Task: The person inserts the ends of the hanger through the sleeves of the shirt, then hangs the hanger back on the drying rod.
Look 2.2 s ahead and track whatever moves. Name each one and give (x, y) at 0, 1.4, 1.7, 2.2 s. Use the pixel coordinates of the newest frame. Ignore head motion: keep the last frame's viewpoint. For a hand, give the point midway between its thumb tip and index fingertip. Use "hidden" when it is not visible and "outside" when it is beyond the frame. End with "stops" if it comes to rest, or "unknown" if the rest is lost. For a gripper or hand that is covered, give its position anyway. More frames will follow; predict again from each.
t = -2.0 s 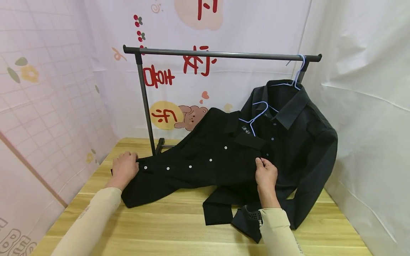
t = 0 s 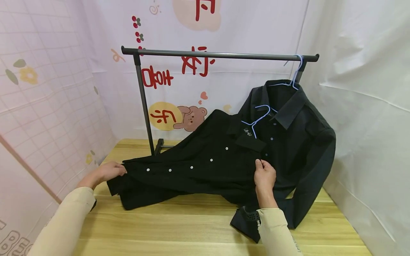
black shirt with white buttons: (202, 161) (201, 163) (200, 162) (197, 154)
light blue wire hanger: (253, 124) (239, 115) (232, 111) (215, 89)
right hand: (258, 162) (253, 152) (249, 148) (243, 128)

